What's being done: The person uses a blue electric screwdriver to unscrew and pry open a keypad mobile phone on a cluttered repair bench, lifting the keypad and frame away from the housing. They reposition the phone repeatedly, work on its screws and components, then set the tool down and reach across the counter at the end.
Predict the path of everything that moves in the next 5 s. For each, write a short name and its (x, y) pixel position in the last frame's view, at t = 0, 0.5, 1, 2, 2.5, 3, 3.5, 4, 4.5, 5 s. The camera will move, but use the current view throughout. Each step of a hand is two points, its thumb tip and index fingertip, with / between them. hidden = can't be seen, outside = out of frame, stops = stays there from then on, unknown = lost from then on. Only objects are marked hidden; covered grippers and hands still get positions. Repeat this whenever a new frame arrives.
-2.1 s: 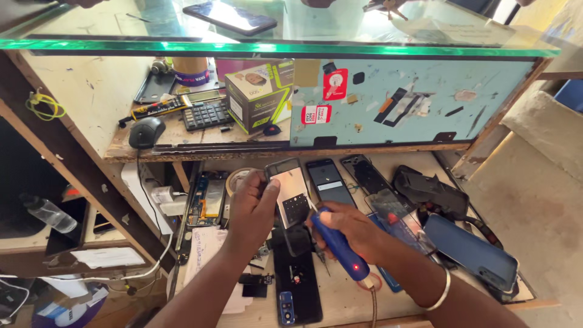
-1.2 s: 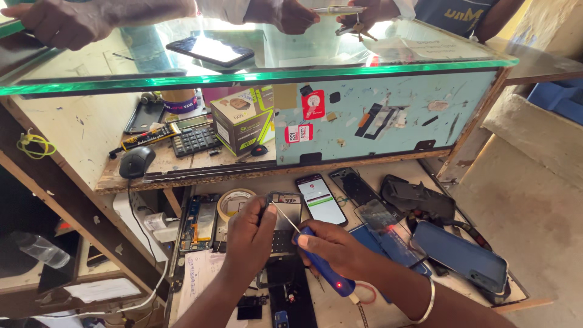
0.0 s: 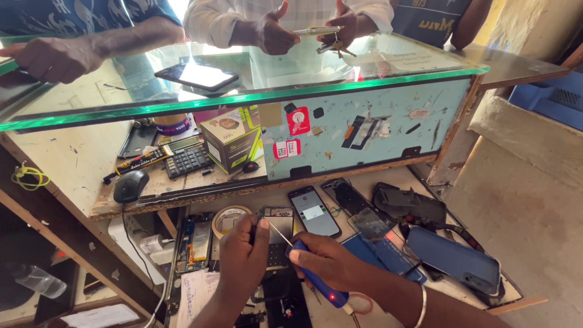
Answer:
black phone frame with silver plate: (277, 249) (274, 249) (274, 248) (273, 249) (274, 251) (269, 247) (271, 247) (266, 245) (264, 247) (261, 247)
left hand: (265, 220)/(264, 229) (265, 220)/(262, 234) (263, 223)/(258, 237) (266, 223)/(254, 246) (268, 223)/(254, 249) (257, 219)/(252, 245) (258, 220)/(254, 245) (252, 218)/(247, 244) (249, 219)/(253, 225) (244, 222)/(245, 228)

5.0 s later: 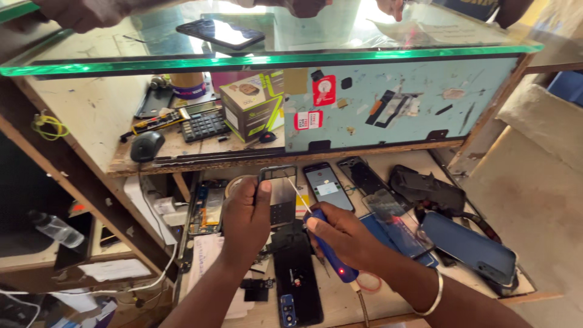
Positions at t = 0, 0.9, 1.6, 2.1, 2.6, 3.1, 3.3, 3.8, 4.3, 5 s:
black phone frame with silver plate: (281, 208) (280, 208) (284, 209) (285, 210) (283, 208) (288, 211) (284, 208) (287, 211) (280, 211) (250, 224)
blue electric screwdriver: (331, 247) (335, 245) (335, 245) (334, 245) (335, 244) (331, 248) (333, 244) (329, 247) (338, 237) (335, 237)
left hand: (267, 182)/(267, 189) (268, 180)/(264, 190) (271, 182)/(267, 198) (272, 183)/(271, 194) (270, 181)/(265, 198) (276, 185)/(274, 198) (273, 182)/(270, 196) (277, 183)/(276, 192) (275, 178)/(274, 186) (258, 187)/(255, 199)

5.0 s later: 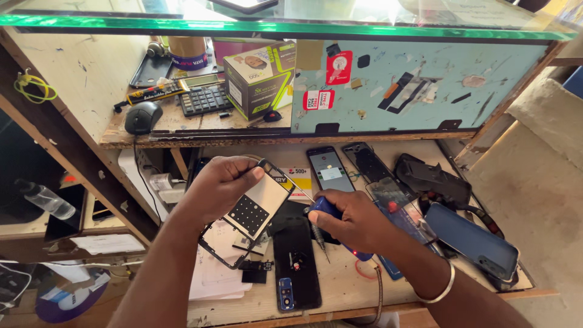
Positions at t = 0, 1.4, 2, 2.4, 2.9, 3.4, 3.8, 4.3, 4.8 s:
black phone frame with silver plate: (251, 211) (258, 217) (254, 212) (254, 192) (272, 175) (312, 176) (278, 140) (282, 151) (288, 156)
blue electric screwdriver: (341, 230) (342, 231) (338, 233) (344, 224) (337, 225) (349, 202) (345, 212) (335, 223) (334, 222)
left hand: (262, 172)/(257, 185) (272, 182)/(270, 192) (265, 174)/(258, 187) (251, 153)/(252, 164) (248, 151)/(248, 154) (305, 196)/(306, 174) (274, 160)/(270, 152) (279, 162)/(277, 156) (283, 164)/(283, 158)
right hand: (312, 217)/(315, 211) (311, 217)/(316, 218) (311, 217)/(316, 220) (320, 201)/(324, 205) (313, 210)/(313, 199) (332, 185)/(337, 171) (341, 184)/(328, 180) (320, 205)/(311, 197) (313, 206)/(312, 208)

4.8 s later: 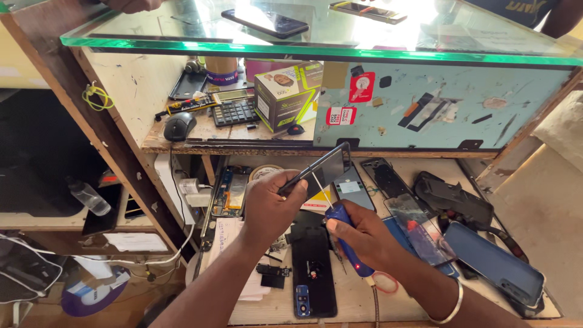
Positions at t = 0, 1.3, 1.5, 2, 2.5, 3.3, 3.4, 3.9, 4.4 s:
black phone frame with silver plate: (310, 175) (306, 169) (305, 168) (307, 170) (307, 169) (299, 168) (301, 168) (313, 199) (309, 183)
blue electric screwdriver: (350, 241) (349, 245) (350, 244) (349, 248) (347, 247) (351, 239) (352, 240) (375, 211) (365, 218)
right hand: (331, 223)/(329, 226) (325, 230)/(331, 235) (328, 225)/(330, 231) (325, 229)/(329, 234) (323, 227)/(327, 233) (331, 215)/(330, 222) (331, 217)/(332, 225) (354, 199)/(360, 183) (354, 193)/(350, 192)

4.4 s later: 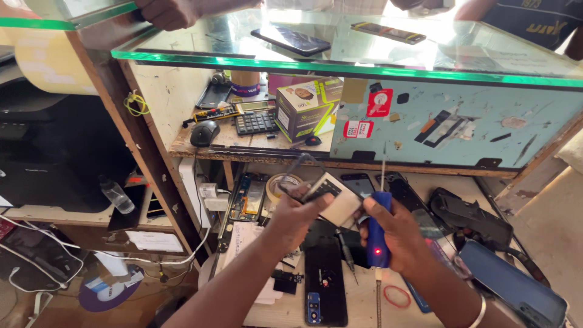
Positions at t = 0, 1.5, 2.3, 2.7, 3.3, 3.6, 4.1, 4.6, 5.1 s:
black phone frame with silver plate: (326, 192) (288, 179) (290, 187) (289, 189) (291, 193) (295, 197) (301, 203) (303, 201) (308, 205)
blue electric screwdriver: (380, 230) (371, 255) (372, 262) (364, 273) (365, 264) (365, 263) (367, 262) (365, 260) (368, 254)
left hand: (327, 198)/(330, 186) (290, 178)/(289, 169) (293, 183)/(298, 177) (293, 187)/(296, 180) (297, 190)/(304, 184) (300, 195)/(305, 187) (309, 204)/(308, 195) (308, 202)/(306, 191) (313, 208)/(316, 204)
right hand: (369, 204)/(366, 204) (349, 230)/(348, 241) (346, 237)/(348, 252) (337, 256)/(339, 265) (343, 240)/(343, 252) (344, 239)/(344, 251) (347, 236)/(344, 247) (347, 233)/(343, 243) (352, 230)/(342, 235)

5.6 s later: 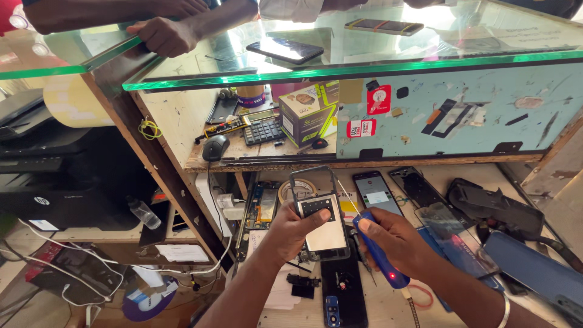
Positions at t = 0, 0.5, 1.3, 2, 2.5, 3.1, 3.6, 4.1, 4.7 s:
black phone frame with silver plate: (320, 213) (320, 215) (316, 216) (316, 215) (308, 211) (308, 215) (312, 223) (316, 226) (301, 195)
left hand: (326, 214)/(330, 215) (326, 220)/(330, 216) (323, 205)/(331, 197) (322, 207)/(331, 195) (307, 199)/(312, 190) (307, 203)/(311, 195) (312, 209)/(318, 203) (317, 212)/(323, 206) (302, 194)/(302, 180)
right hand: (365, 221)/(358, 233) (369, 218)/(360, 230) (362, 227)/(359, 238) (364, 224)/(358, 232) (358, 236)/(358, 244) (356, 240)/(358, 248) (361, 234)/(359, 241) (367, 221)/(361, 226) (354, 239)/(353, 243)

